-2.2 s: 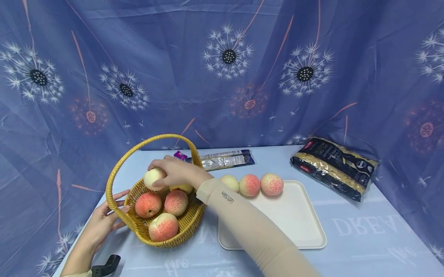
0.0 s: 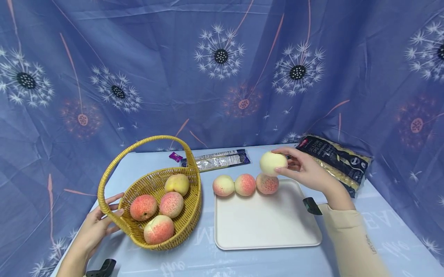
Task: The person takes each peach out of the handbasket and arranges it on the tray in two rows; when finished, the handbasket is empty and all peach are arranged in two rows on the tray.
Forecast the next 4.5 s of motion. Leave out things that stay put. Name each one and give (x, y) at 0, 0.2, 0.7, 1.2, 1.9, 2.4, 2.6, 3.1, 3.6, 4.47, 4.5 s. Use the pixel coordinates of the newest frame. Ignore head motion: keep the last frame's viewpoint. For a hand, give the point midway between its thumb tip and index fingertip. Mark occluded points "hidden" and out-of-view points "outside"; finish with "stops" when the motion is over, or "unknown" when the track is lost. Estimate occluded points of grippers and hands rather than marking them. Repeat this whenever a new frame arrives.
pale cream peach: (273, 163) (281, 167) (294, 172) (293, 178) (290, 181) stops
right hand: (275, 162) (284, 165) (296, 170) (294, 175) stops

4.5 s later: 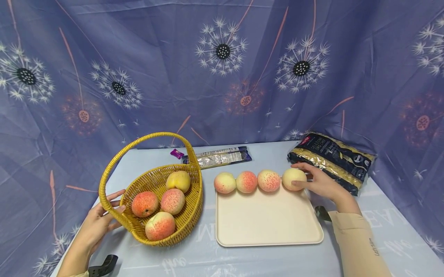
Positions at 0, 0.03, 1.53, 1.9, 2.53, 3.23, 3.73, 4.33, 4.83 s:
right hand: (294, 175) (294, 175) (273, 160) (239, 165) (175, 195) (153, 223) (150, 228) stops

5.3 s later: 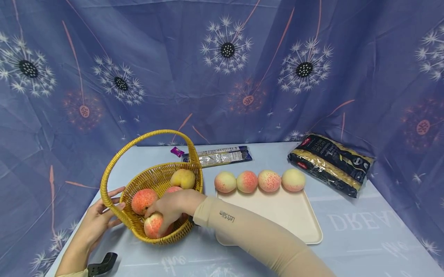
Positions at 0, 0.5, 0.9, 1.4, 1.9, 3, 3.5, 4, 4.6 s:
large cream and red peach: (157, 225) (157, 224) (160, 215) (172, 202) (198, 194) (232, 205) (229, 208) stops
right hand: (149, 231) (152, 232) (153, 221) (165, 206) (194, 200) (229, 210) (225, 212) (221, 209) (220, 211)

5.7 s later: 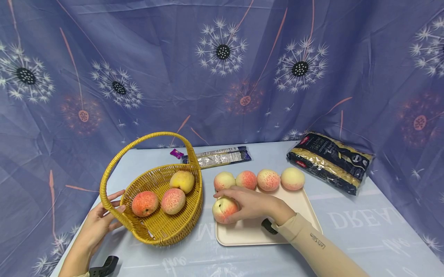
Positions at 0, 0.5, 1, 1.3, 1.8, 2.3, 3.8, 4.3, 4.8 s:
right hand: (219, 211) (219, 213) (220, 214) (219, 214) (221, 215) (222, 219) (220, 217) (213, 205) (189, 193)

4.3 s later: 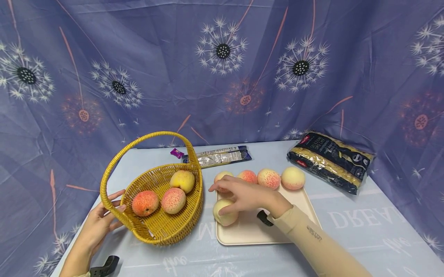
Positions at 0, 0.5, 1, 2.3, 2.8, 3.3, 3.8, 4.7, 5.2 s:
pink speckled peach: (173, 201) (173, 201) (173, 201) (170, 205) (169, 207) (170, 208) (167, 198) (213, 180) (242, 183)
right hand: (214, 204) (190, 193) (164, 194) (161, 207) (160, 212) (161, 212) (162, 202) (209, 181) (239, 185)

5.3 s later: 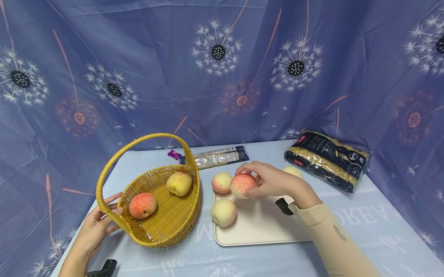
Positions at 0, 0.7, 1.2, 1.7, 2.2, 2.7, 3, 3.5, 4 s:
pink speckled peach: (243, 186) (252, 202) (250, 208) (250, 209) (250, 209) (249, 212) (249, 212) (249, 212) hidden
right hand: (241, 188) (249, 204) (247, 210) (247, 212) (246, 209) (237, 195) (218, 190) (182, 186) (163, 186)

